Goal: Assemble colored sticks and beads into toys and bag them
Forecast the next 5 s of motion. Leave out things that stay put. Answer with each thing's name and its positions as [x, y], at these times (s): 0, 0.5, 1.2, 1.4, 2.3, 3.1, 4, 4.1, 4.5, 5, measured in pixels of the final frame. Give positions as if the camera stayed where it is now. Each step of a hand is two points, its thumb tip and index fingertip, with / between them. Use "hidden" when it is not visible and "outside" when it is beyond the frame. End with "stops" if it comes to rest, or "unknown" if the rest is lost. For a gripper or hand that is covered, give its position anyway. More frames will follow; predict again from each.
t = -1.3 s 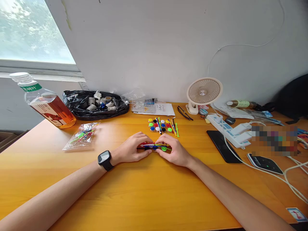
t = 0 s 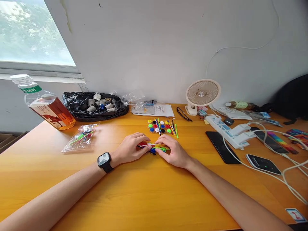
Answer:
clear plastic bag: [133, 99] [134, 98] [151, 101] [153, 118] [149, 121] [149, 122] [142, 122] [139, 121] [137, 121] [137, 123]
left hand: [151, 147]/[152, 144] [131, 110]/[131, 103] [140, 91]/[138, 99] [148, 104]/[138, 114] [138, 126]/[140, 124] [143, 134]/[157, 115] [144, 134]/[154, 114] [143, 133]/[152, 113] [137, 132]/[143, 112] [133, 132]/[139, 113]
right hand: [157, 149]/[155, 146] [157, 144]/[156, 142] [163, 95]/[163, 85] [149, 115]/[148, 106] [156, 112]/[158, 111] [155, 138]/[151, 121] [153, 146]/[144, 136] [154, 142]/[146, 133] [159, 130]/[156, 129] [159, 142]/[160, 141]

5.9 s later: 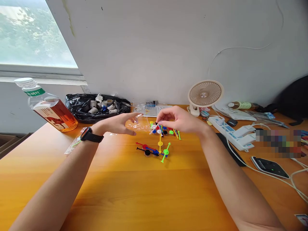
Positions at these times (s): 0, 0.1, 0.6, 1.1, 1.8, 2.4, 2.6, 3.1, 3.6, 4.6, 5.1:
clear plastic bag: [138, 124] [138, 123] [141, 117] [141, 121] [135, 128] [134, 127] [135, 127] [135, 127] [141, 130] [141, 130] [137, 129]
white stick-and-bead toy: [154, 129] [148, 116] [150, 114] [144, 120] hidden hidden hidden hidden hidden hidden hidden
yellow stick-and-bead toy: [160, 144] [160, 144] [160, 144] [160, 144] [160, 144] [158, 143] [158, 138] [162, 113] [151, 124] [145, 126] [141, 126]
left hand: [136, 133]/[142, 113] [137, 133]/[142, 112] [140, 128]/[150, 108] [142, 127]/[152, 110] [137, 127]/[145, 115] [138, 124]/[143, 115] [139, 123]/[143, 116] [139, 123]/[144, 116] [147, 128]/[152, 119] [147, 125]/[154, 118] [144, 124]/[150, 117]
right hand: [159, 125]/[158, 125] [160, 118]/[160, 118] [159, 110]/[159, 110] [152, 121]/[149, 122] [157, 119]/[156, 122] [163, 139]/[159, 140] [162, 135]/[160, 136] [167, 114]/[167, 115] [157, 123]/[154, 124] [149, 120]/[149, 124] [155, 115]/[155, 128]

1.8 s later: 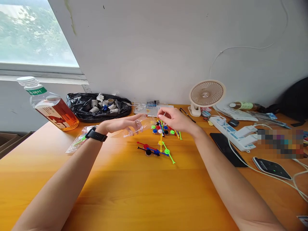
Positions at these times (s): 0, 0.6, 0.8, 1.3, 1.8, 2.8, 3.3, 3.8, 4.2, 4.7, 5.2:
clear plastic bag: [136, 127] [136, 127] [136, 126] [136, 126] [142, 129] [142, 129] [138, 129] [136, 127] [136, 126] [136, 125] [140, 128]
yellow stick-and-bead toy: [161, 143] [159, 143] [159, 138] [164, 113] [152, 124] [146, 126] [143, 126] [142, 124] [142, 124] [142, 123] hidden
green stick-and-bead toy: [167, 151] [167, 151] [167, 151] [167, 151] [167, 151] [167, 151] [167, 151] [167, 151] [167, 152] [168, 137] [160, 123]
left hand: [138, 127]/[146, 115] [139, 124]/[144, 115] [140, 122]/[144, 115] [140, 123]/[145, 115] [148, 128]/[153, 119] [149, 125]/[156, 117] [145, 124]/[151, 117] [141, 124]/[146, 117] [140, 124]/[146, 117] [140, 123]/[146, 116] [147, 126]/[153, 117]
right hand: [158, 118]/[157, 122] [164, 139]/[160, 139] [163, 135]/[161, 136] [168, 113]/[168, 115] [158, 123]/[155, 124] [150, 119]/[150, 124] [156, 115]/[156, 128] [159, 137]/[164, 135] [170, 167]/[176, 155] [172, 143]/[176, 141] [166, 122]/[166, 125]

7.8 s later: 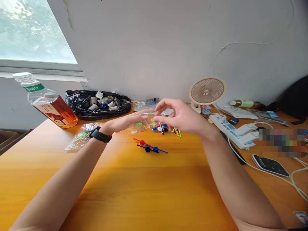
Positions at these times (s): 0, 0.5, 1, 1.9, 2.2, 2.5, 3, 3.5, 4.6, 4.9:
clear plastic bag: [144, 123] [144, 121] [138, 103] [141, 120] [146, 122] [148, 124] [148, 125] [147, 125] [145, 128] [140, 122]
yellow stick-and-bead toy: [145, 121] [142, 120] [137, 110] [140, 120] [143, 122] [145, 125] [145, 126] [145, 128] [145, 131] [141, 124]
green stick-and-bead toy: [139, 125] [137, 122] [143, 114] [144, 123] [147, 126] [147, 128] [147, 130] [149, 131] [149, 134] [141, 128]
red stick-and-bead toy: [142, 142] [142, 142] [142, 142] [140, 127] [152, 103] [154, 108] [149, 121] [145, 125] [144, 127] [136, 121]
left hand: [148, 117]/[156, 110] [139, 110]/[154, 107] [145, 122]/[146, 116] [145, 129]/[143, 123] [148, 130]/[147, 124] [149, 133]/[150, 127] [148, 136]/[150, 128] [148, 137]/[149, 132] [142, 136]/[150, 125] [132, 123]/[147, 122]
right hand: [154, 120]/[156, 113] [156, 113]/[160, 111] [159, 108]/[159, 106] [150, 129]/[153, 131] [162, 101]/[163, 105] [164, 104]/[162, 109] [155, 113]/[148, 117] [150, 120]/[146, 118] [151, 123]/[150, 126] [148, 122]/[146, 125]

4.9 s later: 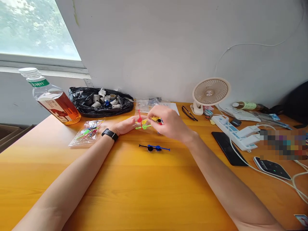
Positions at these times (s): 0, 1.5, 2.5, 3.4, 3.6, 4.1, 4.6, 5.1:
clear plastic bag: [143, 121] [146, 124] [146, 126] [146, 121] [147, 121] [148, 123] stops
green stick-and-bead toy: [144, 127] [143, 130] [147, 132] [155, 124] [155, 124] [148, 130] stops
blue stick-and-bead toy: [158, 148] [158, 148] [158, 148] [157, 149] [159, 144] [160, 107] [161, 108] [162, 115]
left hand: [136, 122]/[150, 121] [147, 123]/[145, 124] [148, 137]/[147, 133] [150, 128]/[148, 124] [150, 132]/[148, 125] [150, 136]/[149, 129] [150, 139]/[152, 131] unknown
right hand: [152, 121]/[150, 124] [156, 124]/[156, 116] [160, 106]/[157, 105] [164, 151]/[164, 151] [167, 145]/[166, 145] [166, 105]/[164, 108] [168, 104]/[163, 107] [168, 109]/[164, 112]

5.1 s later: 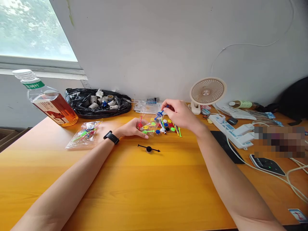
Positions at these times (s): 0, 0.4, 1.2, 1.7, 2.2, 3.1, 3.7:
yellow stick-and-bead toy: [146, 127] [146, 128] [146, 128] [148, 123] [147, 120] [146, 129] [147, 127]
green stick-and-bead toy: [146, 132] [146, 132] [147, 131] [151, 129] [146, 125] [144, 137] [144, 134]
blue stick-and-bead toy: [159, 115] [157, 112] [152, 120] [153, 124] [150, 125] [150, 132] [150, 129]
black stick-and-bead toy: [149, 149] [149, 149] [149, 149] [149, 149] [149, 149] [149, 149] [139, 149]
right hand: [165, 109]/[162, 112] [164, 107]/[161, 107] [160, 111]/[154, 114] [160, 119]/[155, 119] [153, 113]/[156, 118] [154, 117]/[152, 117] [139, 150]/[136, 154]

